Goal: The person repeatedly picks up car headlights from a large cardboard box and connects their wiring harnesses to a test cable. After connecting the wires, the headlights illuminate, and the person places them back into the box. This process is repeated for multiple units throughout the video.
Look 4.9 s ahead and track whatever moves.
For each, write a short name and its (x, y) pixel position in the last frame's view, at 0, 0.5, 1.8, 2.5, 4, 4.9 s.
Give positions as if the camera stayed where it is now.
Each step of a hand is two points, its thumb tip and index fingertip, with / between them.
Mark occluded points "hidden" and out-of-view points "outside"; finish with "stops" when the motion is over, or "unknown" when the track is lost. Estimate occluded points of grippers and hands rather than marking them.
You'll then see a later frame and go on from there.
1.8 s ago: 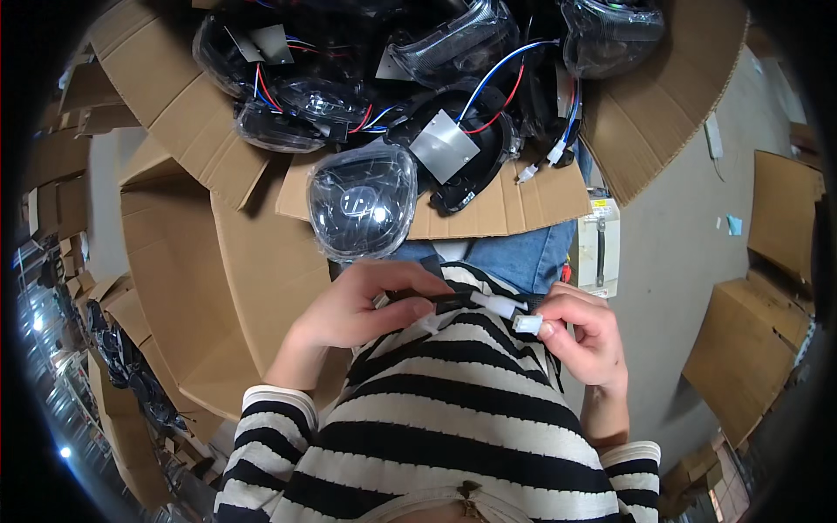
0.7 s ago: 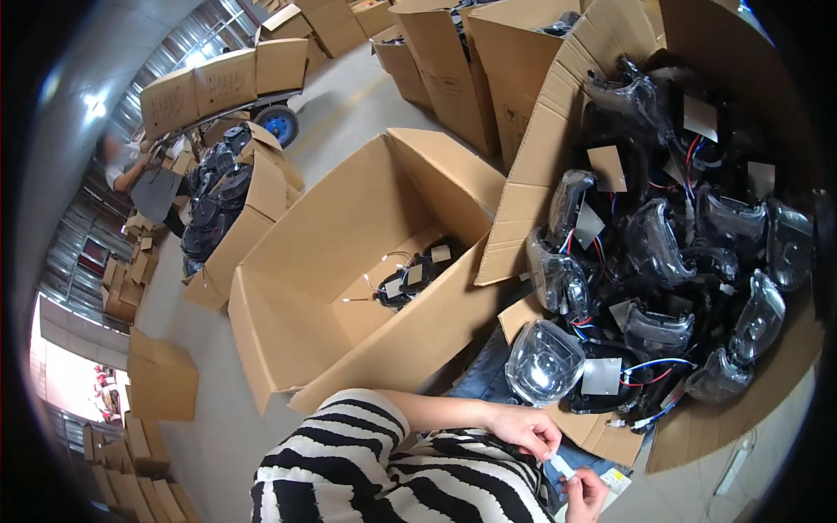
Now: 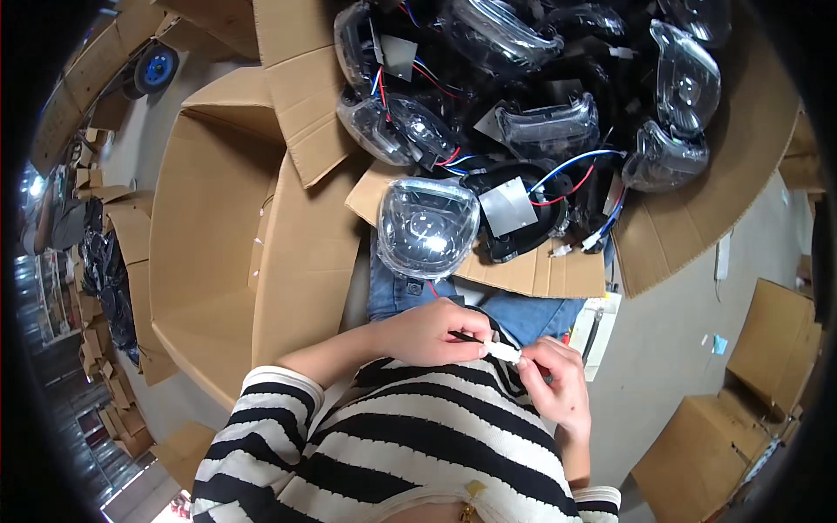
test cable with white plug: (511, 356) (527, 358) (510, 349) (472, 343) (496, 327) (499, 369)
clear-lens headlight with wires: (515, 209) (515, 209) (511, 217) (466, 244) (472, 223) (471, 229)
left hand: (483, 353)/(480, 351) (444, 341)/(448, 333) (586, 194)/(574, 157) (429, 289)/(446, 287) (423, 322)/(453, 291) (412, 324)/(426, 320)
right hand: (523, 364)/(524, 364) (535, 364)/(537, 363) (524, 361)/(523, 358) (489, 351)/(489, 347) (508, 337)/(503, 339) (509, 374)/(510, 368)

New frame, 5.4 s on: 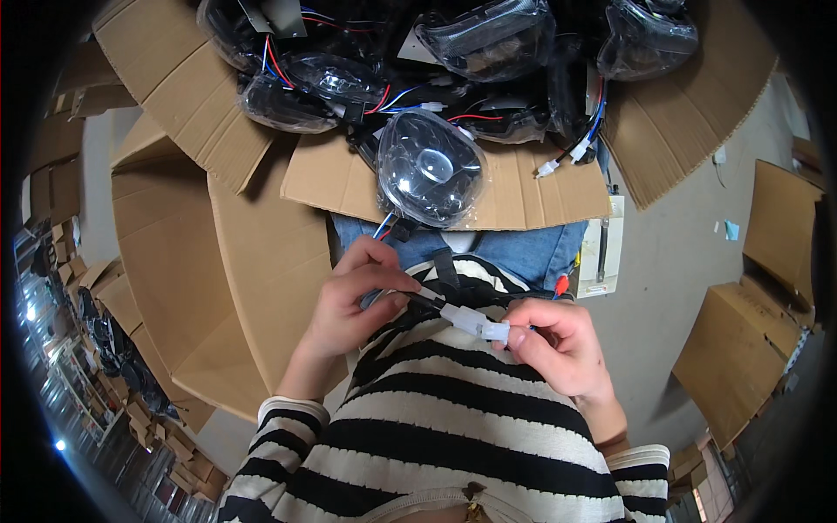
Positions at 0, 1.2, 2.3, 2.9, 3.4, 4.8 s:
test cable with white plug: (496, 332) (506, 313) (468, 251) (530, 250) (475, 310) (435, 284)
clear-lens headlight with wires: (430, 167) (208, 225) hidden hidden hidden hidden
clear-lens headlight with wires: (364, 144) (364, 144) (439, 235) (504, 171) (407, 190) (376, 177)
left hand: (401, 300)/(415, 288) (216, 231)/(215, 226) (449, 301)/(444, 278) (462, 145)/(471, 161) (386, 249)/(397, 224) (399, 247)/(404, 269)
right hand: (505, 336)/(498, 341) (521, 320)/(516, 319) (484, 257)/(475, 252) (535, 260)/(525, 248) (494, 314)/(492, 312) (455, 295)/(459, 292)

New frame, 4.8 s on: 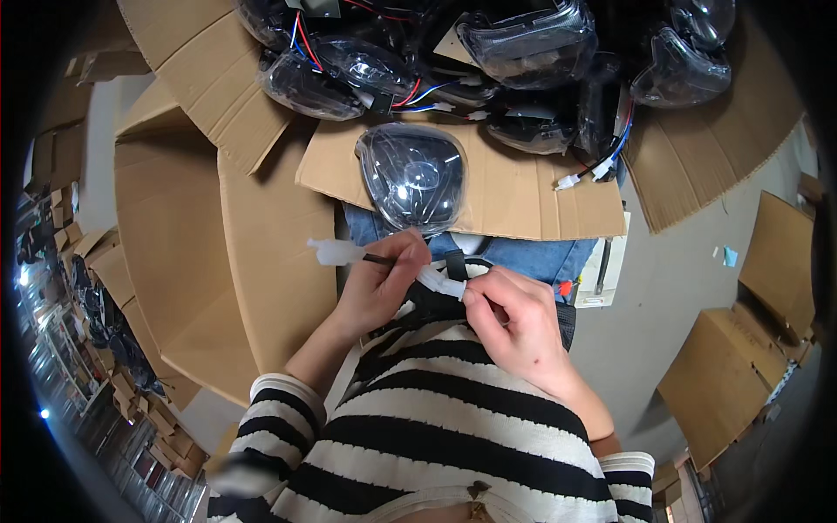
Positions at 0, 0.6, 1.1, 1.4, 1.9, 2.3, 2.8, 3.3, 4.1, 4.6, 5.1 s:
test cable with white plug: (452, 289) (507, 293) (476, 329) (482, 311) (503, 288) (498, 296) (559, 300) (628, 506) (565, 437) (623, 467) (625, 356)
clear-lens headlight with wires: (413, 177) (412, 169) (416, 164) (421, 163) (418, 162) (415, 161) (389, 172) (215, 266) hidden hidden hidden
clear-lens headlight with wires: (277, 16) (277, 16) (277, 16) (277, 16) (277, 16) (277, 16) (277, 16) (277, 16) (277, 16) (277, 16) (234, 89)
clear-lens headlight with wires: (309, 89) (309, 89) (309, 89) (309, 89) (309, 89) (309, 89) (309, 89) (309, 89) (309, 89) (298, 104) (310, 207)
clear-lens headlight with wires: (366, 67) (366, 67) (366, 67) (366, 67) (366, 67) (366, 67) (366, 67) (366, 67) (366, 67) (369, 79) (363, 113)
left hand: (419, 247)/(420, 270) (424, 256)/(455, 228) (419, 277)/(458, 237) (418, 271)/(453, 233) (420, 263)/(454, 232) (434, 268)/(463, 240) (222, 272)/(225, 196) (180, 210)/(186, 207) (279, 82)/(266, 46) (238, 82)/(273, 79) (279, 207)/(298, 207)
right hand: (471, 302)/(476, 299) (517, 308)/(511, 298) (496, 334)/(500, 324) (502, 319)/(508, 314) (521, 297)/(530, 300) (519, 300)/(527, 303) (567, 304)/(571, 308) (617, 499)/(606, 495) outside (629, 452)/(612, 453) (624, 353)/(606, 350)

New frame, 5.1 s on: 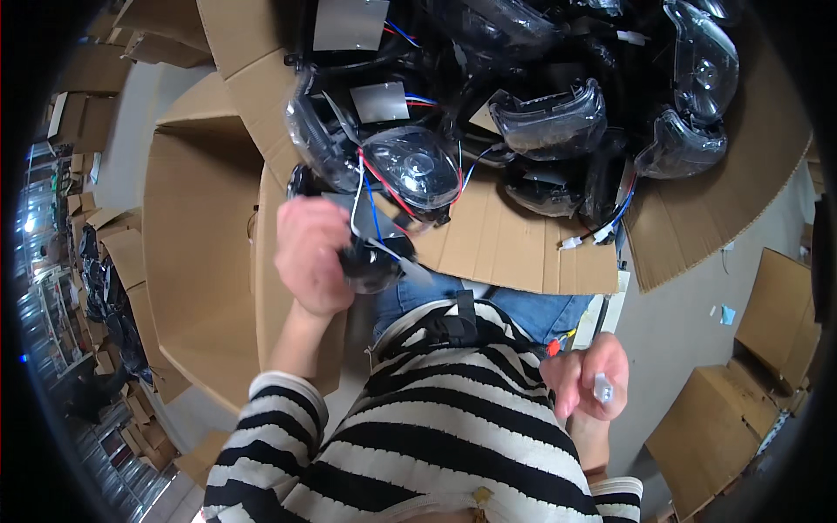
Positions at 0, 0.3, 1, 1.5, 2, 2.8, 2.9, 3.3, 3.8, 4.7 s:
test cable with white plug: (603, 388) (606, 382) (598, 361) (460, 291) (454, 238) (612, 249) (589, 270) (540, 330) (485, 318) (514, 375)
clear-lens headlight with wires: (320, 131) (461, 131) (507, 210) (505, 205) (502, 194) (550, 221) (552, 222) (545, 236) (550, 259) (539, 260)
clear-lens headlight with wires: (356, 239) (343, 231) (386, 224) (405, 217) (420, 205) (422, 193) (468, 193) stops
left hand: (336, 235)/(347, 237) (302, 331)/(328, 277) (386, 267)/(373, 259) (389, 227)/(402, 210) (428, 226)/(428, 206) (416, 251)/(420, 221) (489, 308)/(500, 267) (458, 325)/(471, 296) (449, 412)/(497, 394) (469, 343)/(495, 332)
right hand: (602, 385)/(588, 383) (606, 378)/(591, 375) (606, 360)/(591, 358) (483, 295)/(479, 282) (475, 241)/(473, 235) (618, 261)/(607, 253) (597, 277)/(589, 268) (545, 333)/(542, 329) (498, 321)/(499, 320) (522, 380)/(523, 382)

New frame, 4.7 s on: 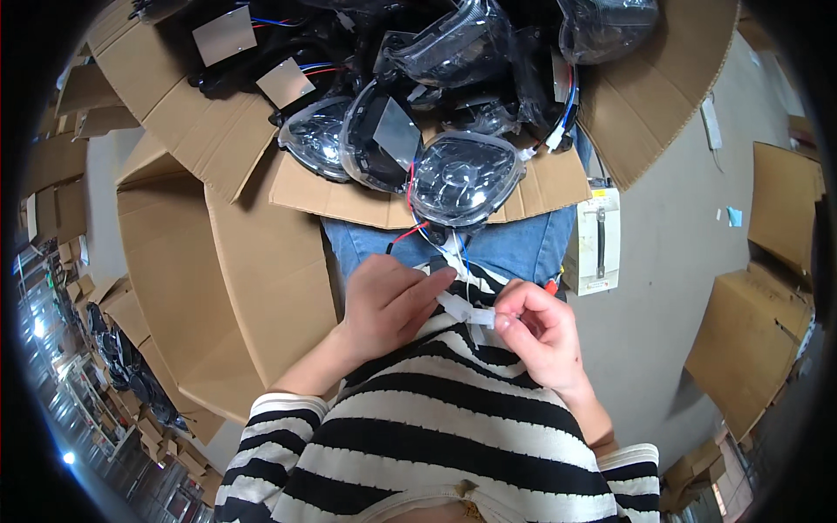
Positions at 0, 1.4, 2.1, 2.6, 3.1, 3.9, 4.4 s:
test cable with white plug: (483, 318) (537, 320) (537, 286) (519, 288) (585, 285) (518, 308) (517, 315)
clear-lens headlight with wires: (466, 178) (464, 180) (469, 177) (469, 178) (498, 125) hidden hidden
left hand: (429, 295)/(447, 274) (462, 311)/(470, 307) (476, 265)/(484, 257) (473, 275)/(472, 273) (253, 220)/(279, 198) (210, 240)/(215, 243) (412, 211)/(428, 198)
right hand: (494, 321)/(497, 324) (549, 323)/(552, 320) (549, 293)/(551, 290) (536, 294)/(541, 293) (594, 295)/(597, 294) (535, 312)/(537, 307) (535, 317)/(537, 313)

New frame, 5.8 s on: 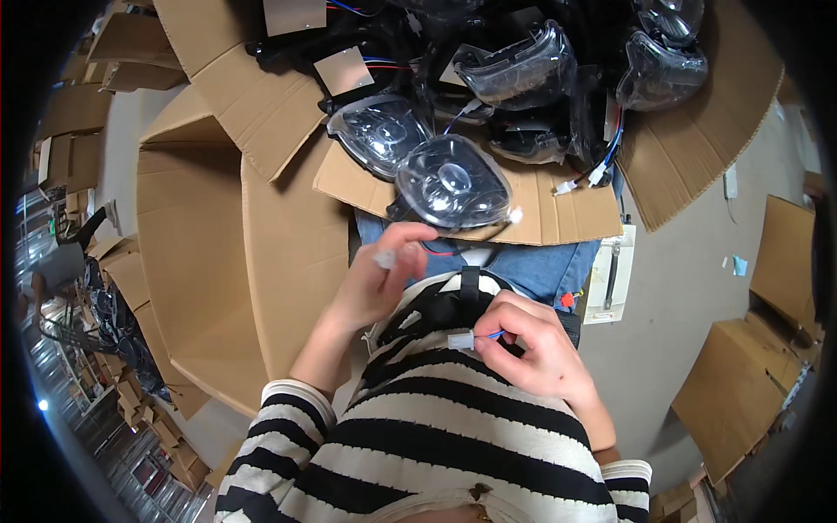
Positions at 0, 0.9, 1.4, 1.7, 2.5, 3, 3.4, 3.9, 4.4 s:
test cable with white plug: (460, 340) (493, 292) (519, 316) (522, 331) (498, 339) (549, 328) (518, 336) (513, 329) (528, 334)
clear-lens headlight with wires: (452, 182) (453, 193) (496, 207) (516, 189) (508, 189) (404, 228) (234, 249) hidden hidden
left hand: (416, 252)/(429, 240) (429, 283)/(440, 254) (457, 320)/(472, 310) (483, 328)/(518, 279) (487, 357)/(476, 333) (80, 408)/(112, 370) (191, 217)/(195, 225) (436, 194)/(425, 160) (433, 150)/(423, 143)
right hand: (482, 345)/(486, 337) (501, 297)/(502, 299) (531, 319)/(531, 317) (535, 335)/(537, 331) (518, 343)/(524, 340) (563, 335)/(566, 332) (536, 339)/(539, 336) (533, 332)/(538, 327) (548, 338)/(554, 334)

